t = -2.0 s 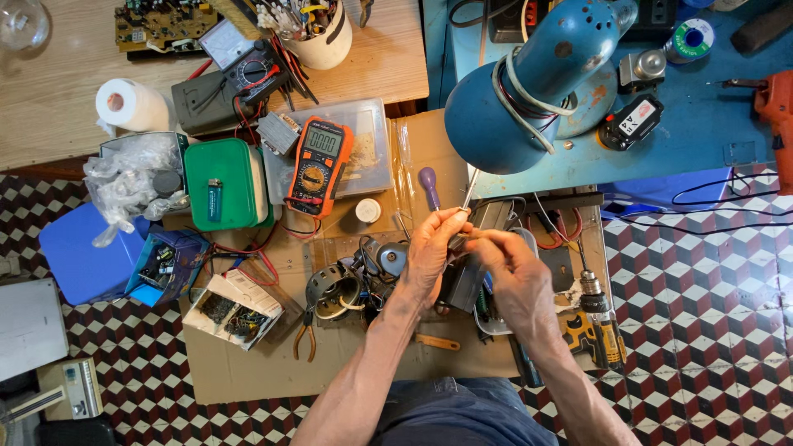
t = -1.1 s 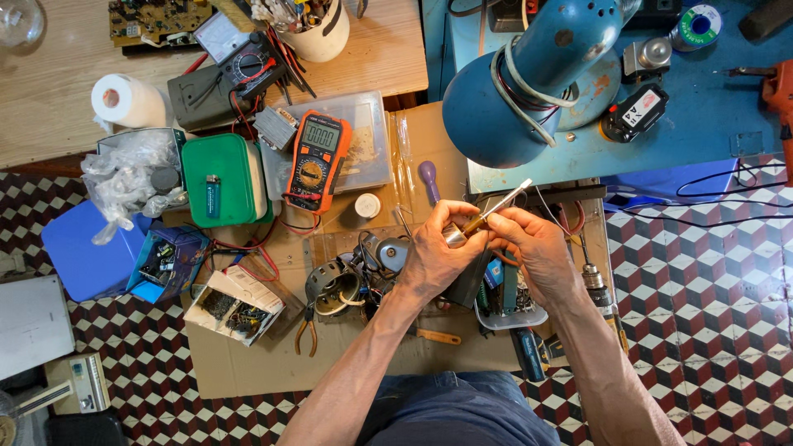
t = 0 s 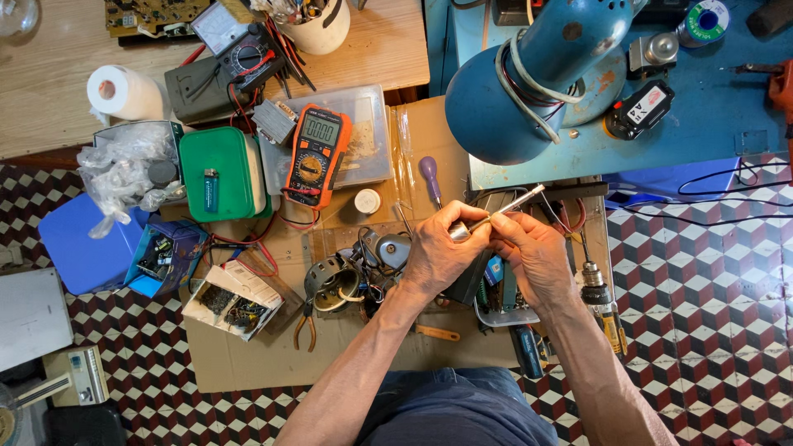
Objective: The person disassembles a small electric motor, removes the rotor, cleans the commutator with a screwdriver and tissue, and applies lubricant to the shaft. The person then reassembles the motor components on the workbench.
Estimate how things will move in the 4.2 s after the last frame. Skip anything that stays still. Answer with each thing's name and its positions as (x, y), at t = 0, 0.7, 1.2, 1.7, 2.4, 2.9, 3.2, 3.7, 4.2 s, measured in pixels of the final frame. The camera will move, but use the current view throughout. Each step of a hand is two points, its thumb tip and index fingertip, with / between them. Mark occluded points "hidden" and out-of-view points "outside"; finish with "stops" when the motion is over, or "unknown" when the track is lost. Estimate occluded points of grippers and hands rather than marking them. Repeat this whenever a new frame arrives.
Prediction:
metal motor rotor with shaft: (473, 224) (475, 226) (484, 223) (486, 223) (487, 221) (487, 218) (486, 220) (477, 221) (443, 235)
small metal washer: hidden hidden hidden hidden hidden hidden (525, 191) (522, 197) (577, 127)
left hand: (488, 228)/(482, 217) (490, 227)/(484, 219) (483, 220)/(483, 221) (482, 221)/(483, 221) (484, 222)/(484, 218) (485, 219)/(484, 216) (487, 220)/(487, 217) (478, 221)/(474, 221) (434, 228)/(441, 232)
right hand: (504, 218)/(492, 220) (504, 218)/(493, 221) (504, 221)/(493, 222) (504, 219)/(493, 222) (514, 212)/(503, 212) (529, 197)/(523, 190) (520, 203)/(526, 185) (535, 196)/(541, 178) (566, 156)/(585, 131)

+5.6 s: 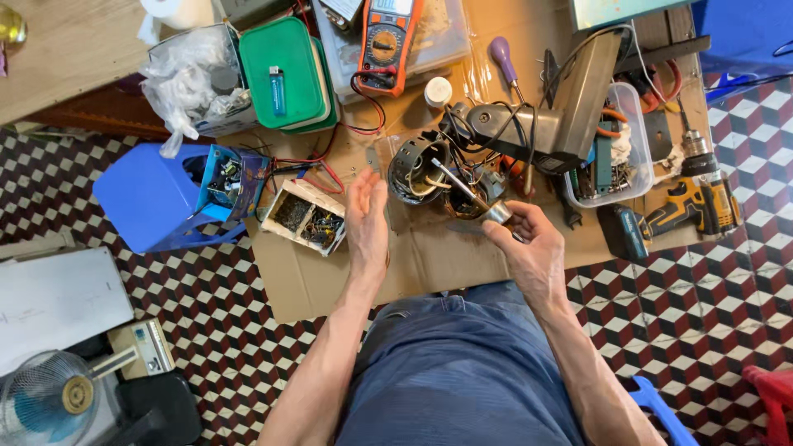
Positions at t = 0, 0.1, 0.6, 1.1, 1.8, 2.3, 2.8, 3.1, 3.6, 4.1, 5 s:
metal motor rotor with shaft: (488, 206) (478, 207) (461, 209) (461, 203) (458, 187) (449, 176) (437, 175) (434, 173) (430, 169) (433, 162) (439, 166)
left hand: (379, 182)/(367, 164) (380, 177)/(368, 159) (391, 193)/(382, 161) (388, 196)/(388, 161) (395, 186)/(395, 158) (402, 179)/(403, 155) (398, 179)/(401, 155) (401, 185)/(398, 157) (417, 187)/(401, 153) (419, 180)/(402, 148) (386, 197)/(377, 174)
right hand: (489, 224)/(499, 204) (476, 226)/(488, 207) (457, 225)/(469, 211) (456, 220)/(472, 201) (455, 202)/(477, 174) (448, 192)/(465, 163) (443, 167)/(449, 178) (431, 189)/(445, 158) (445, 155)/(434, 174) (441, 169)/(454, 153) (535, 216)/(528, 203)

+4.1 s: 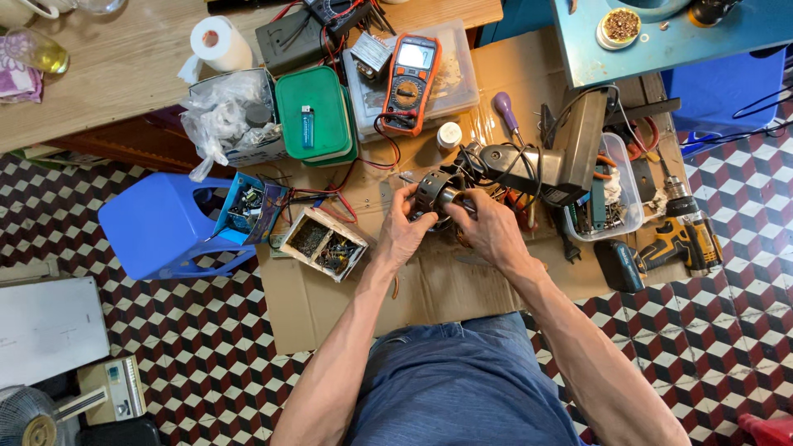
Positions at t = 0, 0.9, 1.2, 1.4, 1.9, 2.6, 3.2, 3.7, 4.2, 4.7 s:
crumpled white tissue: (655, 203) (655, 203) (655, 203) (655, 203) (655, 203) (646, 206) (707, 209) (645, 209) (596, 221) (609, 243)
left hand: (432, 214)/(416, 186) (403, 228)/(394, 208) (399, 240)/(419, 247) (416, 245)/(433, 247) (416, 265)/(419, 259) (482, 287)/(473, 281) (641, 234)/(632, 213) (565, 208)/(575, 209) (554, 205)/(548, 202) (576, 225)/(567, 225)
right hand: (452, 206)/(463, 192) (539, 251)/(530, 240) (558, 259)/(533, 256) (583, 263)/(562, 259) (679, 212)/(676, 204) (641, 205)/(643, 203) (674, 229)/(660, 221) (648, 229)/(639, 223) (616, 269)/(605, 256) (592, 269)/(578, 256)

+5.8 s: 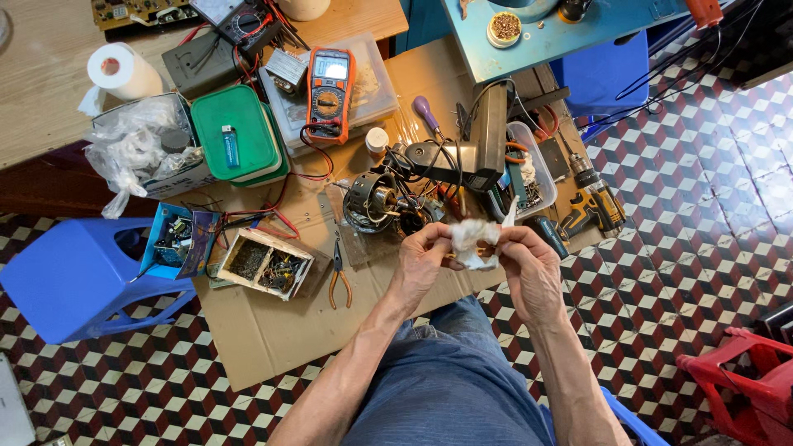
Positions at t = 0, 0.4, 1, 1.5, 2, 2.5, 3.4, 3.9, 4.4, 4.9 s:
crumpled white tissue: (475, 240) (468, 233) (455, 241) (389, 176) (411, 191) (400, 191) (399, 194) (397, 201) (398, 208) (392, 203)
left hand: (452, 237)/(464, 238) (440, 238)/(456, 239) (441, 257)/(443, 248) (380, 222)/(359, 182) (379, 223)/(383, 189) (375, 220)/(387, 194) (377, 222)/(388, 192) (369, 211)/(383, 191) (379, 213)/(387, 188) (377, 206)/(386, 195)
right hand: (506, 240)/(501, 233) (481, 243)/(473, 226) (468, 251)/(457, 244) (394, 194)/(392, 180) (409, 197)/(408, 198) (398, 204)/(397, 207) (396, 202)/(399, 204) (399, 206)/(402, 201) (400, 212)/(402, 202) (397, 220)/(394, 206)

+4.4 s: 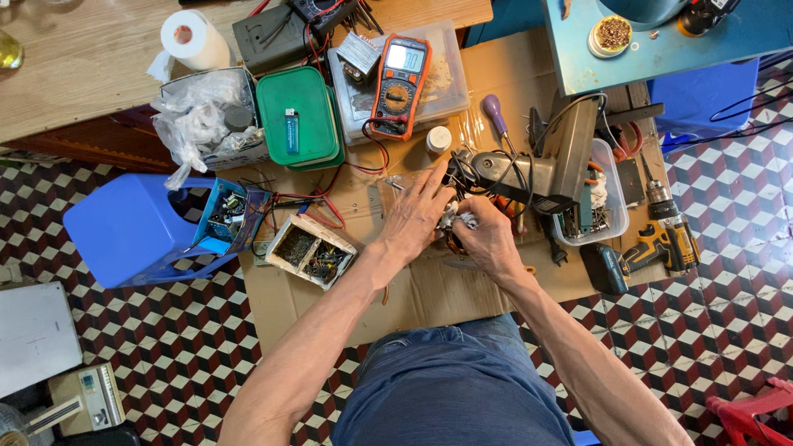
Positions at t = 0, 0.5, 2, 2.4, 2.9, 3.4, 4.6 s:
round metal motor end housing: hidden hidden hidden hidden (434, 195) (411, 191) (411, 191)
crumpled white tissue: (456, 217) (452, 212) (450, 208) (460, 191) (479, 189) (525, 211) (572, 271)
left hand: (434, 218)/(448, 194) (434, 211)/(445, 201) (427, 205)/(444, 194) (434, 210)/(448, 188) (435, 223)/(433, 171) (469, 229)/(474, 206) (568, 284)/(581, 268)
right hand: (457, 221)/(461, 210) (453, 229)/(454, 215) (457, 219)/(458, 209) (465, 198)/(465, 194) (484, 191)/(482, 192) (537, 214)/(526, 200) (586, 279)/(566, 281)

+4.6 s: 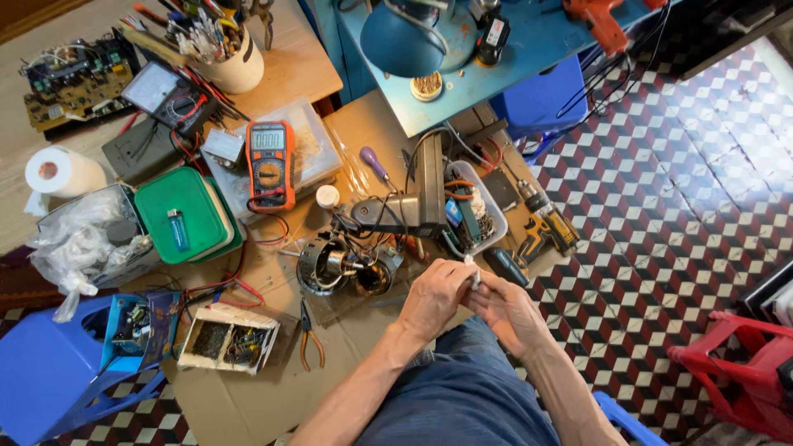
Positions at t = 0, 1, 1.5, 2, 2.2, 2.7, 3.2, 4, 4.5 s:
metal motor rotor with shaft: (333, 261) (333, 261) (333, 261) (333, 261) (333, 261) (333, 261) (333, 261) (304, 239) (313, 238)
clear oil bottle with green cap: outside outside outside (439, 58) (495, 116) (401, 212) (392, 198) (392, 214) (377, 211)
left hand: (468, 284)/(474, 267) (426, 240)/(401, 231) (425, 236)/(407, 231) (436, 204)/(415, 192) (475, 192)/(434, 158) (431, 222)/(398, 207) (360, 231)/(360, 231) (322, 225)/(339, 237) (329, 230)/(336, 245)
right hand: (488, 275)/(474, 281) outside outside (420, 49)/(427, 29) (507, 117)/(512, 96) (436, 208)/(427, 164) (418, 222)/(405, 200) (422, 225)/(412, 202) (406, 217)/(399, 192)

